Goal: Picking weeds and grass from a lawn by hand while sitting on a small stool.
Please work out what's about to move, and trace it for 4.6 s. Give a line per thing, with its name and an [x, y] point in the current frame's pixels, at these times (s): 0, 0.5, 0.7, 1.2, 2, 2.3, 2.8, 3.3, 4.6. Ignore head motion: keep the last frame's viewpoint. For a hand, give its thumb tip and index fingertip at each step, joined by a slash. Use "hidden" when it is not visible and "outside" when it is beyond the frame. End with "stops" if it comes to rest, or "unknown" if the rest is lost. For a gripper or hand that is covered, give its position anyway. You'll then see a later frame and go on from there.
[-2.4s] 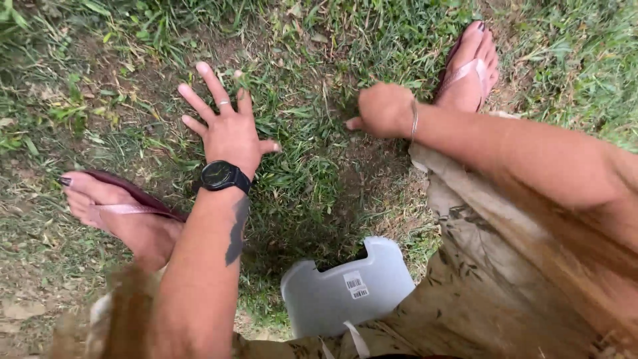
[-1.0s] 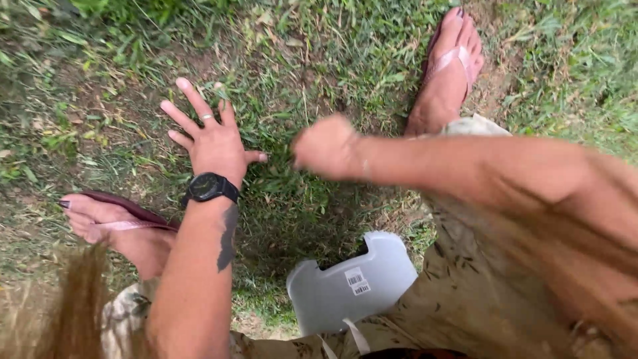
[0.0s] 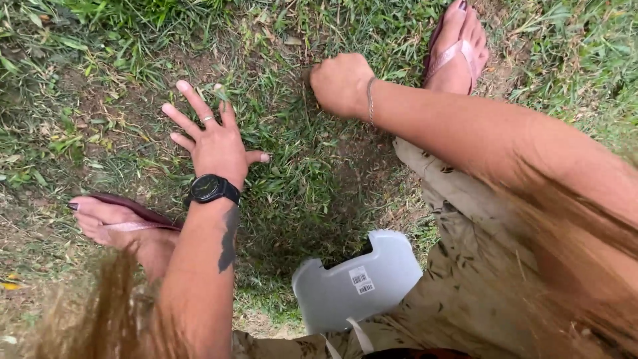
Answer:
right hand: [323, 91]/[330, 93] [327, 94]/[343, 100] [335, 63]/[350, 79] [304, 110]/[340, 108] [359, 106]/[371, 120] [299, 134]/[315, 154] [340, 56]/[346, 73] outside [266, 108]/[301, 123]

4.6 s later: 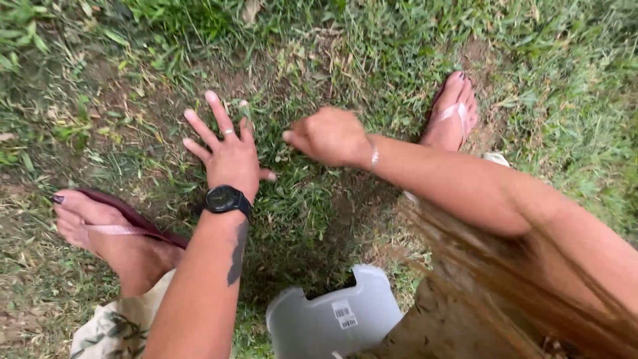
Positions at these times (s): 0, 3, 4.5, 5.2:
left hand: [273, 178]/[243, 123] [271, 177]/[243, 119] [230, 153]/[245, 119] [222, 160]/[245, 121]
right hand: [284, 132]/[315, 150] [326, 30]/[328, 43] [227, 43]/[235, 16] [283, 34]/[280, 38]

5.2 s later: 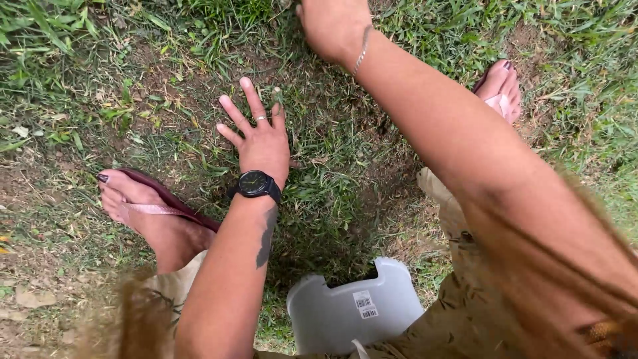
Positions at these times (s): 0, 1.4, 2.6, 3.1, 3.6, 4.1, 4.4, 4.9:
left hand: [252, 144]/[275, 106] [269, 145]/[275, 100] [257, 192]/[258, 153] [248, 148]/[217, 107] [305, 187]/[307, 179] [302, 191]/[297, 176] [338, 187]/[330, 181] [370, 196]/[363, 170]
right hand: [318, 16]/[314, 21] [276, 125]/[299, 130] [324, 160]/[319, 150] [323, 230]/[321, 211] outside/[381, 333] outside outside/[294, 316] outside/[292, 301]

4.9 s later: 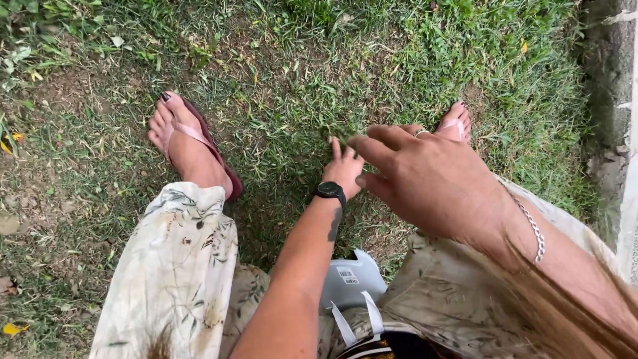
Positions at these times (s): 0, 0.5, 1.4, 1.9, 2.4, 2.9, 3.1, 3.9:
left hand: [365, 172]/[361, 153] [313, 137]/[290, 105] [255, 86]/[247, 76] [279, 90]/[291, 90] [252, 75]/[246, 75] [261, 70]/[265, 82] [292, 71]/[282, 86] [320, 93]/[314, 93]
right hand: [356, 178]/[352, 140] [361, 180]/[357, 136] [367, 193]/[364, 155] [384, 200]/[378, 160] [375, 200]/[367, 164] [361, 203]/[351, 163] [366, 204]/[351, 166] [381, 208]/[368, 170]

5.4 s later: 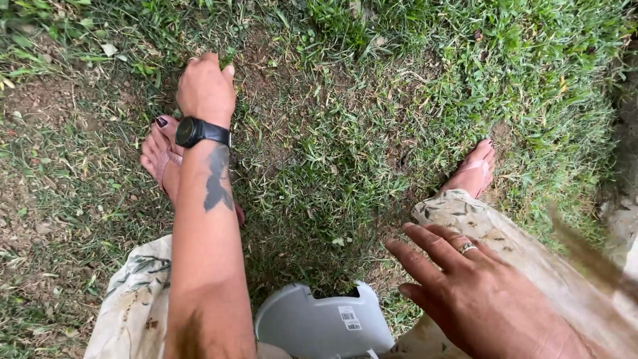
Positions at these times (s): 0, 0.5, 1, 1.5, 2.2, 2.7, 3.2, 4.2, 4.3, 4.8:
small tuft of grass and weeds: hidden hidden hidden hidden hidden hidden [216, 68] [220, 64] [230, 76] hidden
left hand: [228, 69]/[213, 68] [290, 81]/[291, 89] [295, 119]/[289, 108] [247, 164]/[269, 144] [265, 155]/[265, 144] [245, 121]/[252, 112] [204, 112]/[209, 103] [194, 128]/[198, 120] [196, 128]/[200, 119] [208, 132]/[211, 124]
right hand: [405, 291]/[394, 242] [402, 286]/[390, 242] [387, 279]/[383, 242] [368, 329]/[361, 301] [324, 78]/[314, 50] [288, 95]/[279, 81] [259, 86]/[267, 79] [240, 82]/[252, 85] [250, 96]/[261, 101] [222, 78]/[233, 76]

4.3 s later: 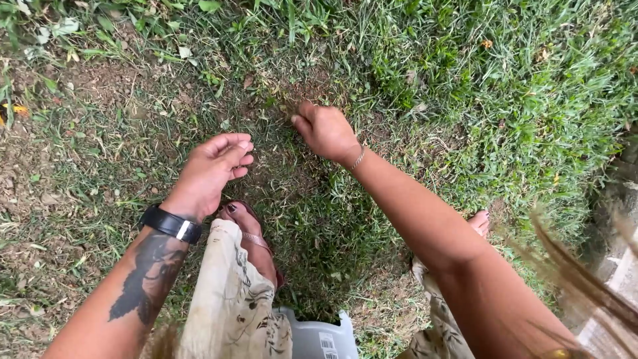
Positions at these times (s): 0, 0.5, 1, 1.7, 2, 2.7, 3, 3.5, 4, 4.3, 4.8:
left hand: [243, 146]/[246, 137] [254, 152]/[256, 144] [243, 154]/[245, 146] [248, 167]/[254, 155] [249, 170]/[255, 158] [246, 165]/[247, 155] [243, 167]/[245, 158] [270, 170]/[272, 160] [335, 182]/[337, 172] [337, 189]/[339, 179] [326, 190]/[330, 181]
right hand: [294, 124]/[301, 129] [271, 99]/[280, 99] [266, 142]/[275, 150] [331, 102]/[315, 96] [294, 107]/[297, 100] [268, 98]/[269, 93] [262, 146]/[262, 146] [342, 104]/[343, 115] [379, 133]/[387, 135] [377, 149]/[360, 133] [422, 118]/[416, 127]

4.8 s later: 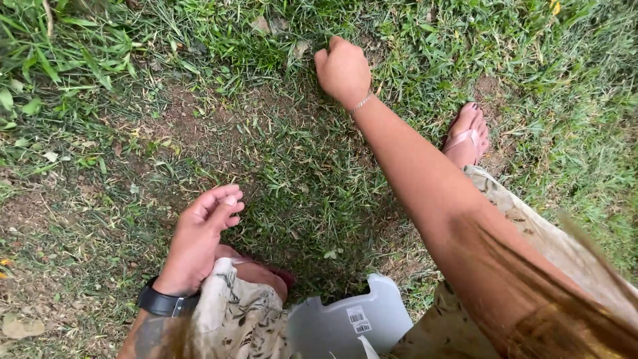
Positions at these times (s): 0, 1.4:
right hand: [324, 53]/[325, 65] [324, 92]/[323, 104]

